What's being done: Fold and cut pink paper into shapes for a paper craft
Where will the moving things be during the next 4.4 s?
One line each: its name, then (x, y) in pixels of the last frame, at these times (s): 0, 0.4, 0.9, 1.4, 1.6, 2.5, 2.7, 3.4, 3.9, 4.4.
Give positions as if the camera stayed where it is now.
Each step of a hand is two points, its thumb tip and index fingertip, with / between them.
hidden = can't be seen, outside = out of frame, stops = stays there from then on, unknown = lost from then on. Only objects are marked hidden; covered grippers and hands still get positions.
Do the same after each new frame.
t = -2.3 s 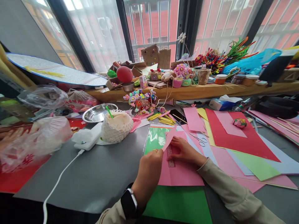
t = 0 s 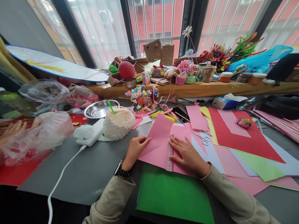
pink paper sheet: (158, 141) (158, 142) (165, 142) (178, 136) (179, 137) (177, 134) (178, 135) (166, 140) (165, 137) (178, 138)
pink paper rectangle: (183, 149) (183, 149) (184, 150) (184, 167) (185, 167) (185, 167) (185, 167) (185, 165) (184, 165) (185, 168)
small clear patterned ruler: (170, 153) (170, 154) (170, 154) (169, 162) (170, 163) (170, 157) (169, 158) (170, 155) (170, 154) (171, 162)
left hand: (151, 139)/(151, 141) (153, 143)/(149, 151) (156, 146)/(156, 147) (165, 151)/(168, 147) (166, 152)/(169, 147) (161, 144)/(162, 145) (163, 146)/(163, 151) (155, 150)/(153, 152) (156, 148)/(157, 142) (167, 155)/(170, 147)
right hand: (170, 158)/(168, 142) (170, 158)/(167, 142) (170, 159)/(167, 142) (169, 156)/(168, 149) (170, 154)/(170, 150) (170, 157)/(168, 146) (171, 153)/(170, 149) (170, 159)/(170, 138) (170, 159)/(171, 139) (170, 155)/(168, 144)

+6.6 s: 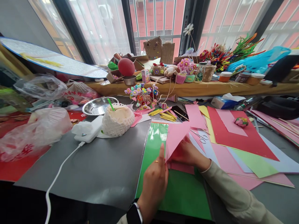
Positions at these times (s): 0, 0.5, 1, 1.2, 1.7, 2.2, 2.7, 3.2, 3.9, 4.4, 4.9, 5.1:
pink paper sheet: (177, 138) (186, 147) (190, 162) (192, 153) (176, 128) (188, 122) (178, 130) (179, 137) (181, 139) (181, 140) stops
pink paper rectangle: (183, 167) (181, 150) (180, 137) (180, 133) (183, 158) stops
small clear patterned ruler: hidden hidden hidden (169, 146) (168, 155) stops
left hand: (163, 164)/(163, 146) (162, 167)/(167, 154) (171, 171)/(176, 161) (172, 166)/(174, 155) (152, 138)/(150, 138) (168, 125)/(164, 123) (177, 134)/(177, 128) (178, 136)/(180, 133) (175, 132)/(178, 133) (175, 132)/(175, 136) (176, 133)/(176, 135) (176, 134)/(177, 135)

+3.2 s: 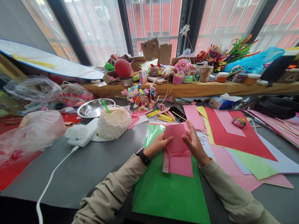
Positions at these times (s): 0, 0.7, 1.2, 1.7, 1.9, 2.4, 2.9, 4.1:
pink paper sheet: (177, 139) (180, 140) (180, 141) (181, 142) (181, 143) (179, 141) (179, 144) (179, 160)
left hand: (176, 138)/(178, 135) (174, 134)/(176, 134) (173, 134)/(173, 138) (174, 135)/(175, 137) (174, 135)/(175, 136) (171, 133)/(170, 135) (170, 133)/(169, 133) (176, 142)/(174, 144)
right hand: (182, 137)/(185, 121) (182, 134)/(180, 132) (183, 133)/(181, 133) (183, 134)/(182, 133) (183, 134)/(182, 133) (186, 132)/(185, 131) (186, 133)/(186, 135) (178, 146)/(180, 149)

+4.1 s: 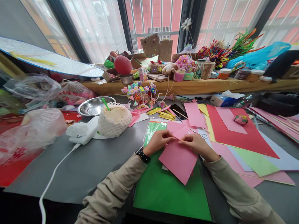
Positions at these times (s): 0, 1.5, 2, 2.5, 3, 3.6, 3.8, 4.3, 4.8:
pink paper sheet: (179, 158) (175, 149) (178, 156) (179, 155) (175, 147) (177, 143) (178, 142) (179, 134) (177, 139)
left hand: (177, 139)/(175, 141) (170, 134)/(169, 138) (174, 139)/(174, 142) (173, 136)/(173, 136) (170, 134)/(168, 135) (166, 129)/(166, 130) (165, 128)/(166, 129) (170, 133)/(170, 133) (170, 132)/(171, 131)
right hand: (178, 143)/(180, 147) (187, 132)/(186, 133) (177, 141)/(177, 144) (180, 140)/(180, 143) (185, 132)/(183, 135) (188, 130)/(187, 132) (190, 129)/(188, 131) (194, 126)/(192, 127) (186, 132)/(185, 132)

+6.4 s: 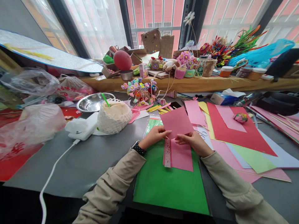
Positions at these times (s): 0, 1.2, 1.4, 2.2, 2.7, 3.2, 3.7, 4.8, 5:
pink paper sheet: (177, 123) (171, 119) (171, 121) (176, 142) (175, 148) (179, 159) (174, 144) (180, 150) (178, 154)
left hand: (173, 132)/(168, 138) (167, 124)/(168, 125) (168, 128)/(167, 130) (172, 133)/(172, 133) (172, 137)/(170, 138) (175, 141)/(171, 143) (168, 129)/(164, 132) (168, 128)/(167, 130) (173, 136)/(171, 139)
right hand: (178, 136)/(175, 138) (184, 131)/(182, 133) (185, 130)/(183, 131) (186, 130)/(184, 131) (181, 134)/(180, 135) (177, 141)/(177, 145) (189, 129)/(188, 131) (182, 134)/(182, 138) (179, 138)/(178, 141)

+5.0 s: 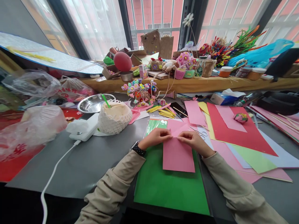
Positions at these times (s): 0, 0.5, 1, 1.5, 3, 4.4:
pink paper sheet: (178, 154) (176, 149) (179, 149) (179, 153) (174, 146) (177, 147)
left hand: (173, 136)/(171, 139) (170, 133)/(167, 137) (169, 131)/(167, 135) (172, 134)/(171, 137) (169, 132)/(167, 134) (171, 132)/(170, 135)
right hand: (179, 138)/(178, 141) (186, 129)/(183, 132) (181, 134)/(180, 136) (179, 137)/(178, 138) (183, 131)/(182, 134) (183, 132)/(182, 134)

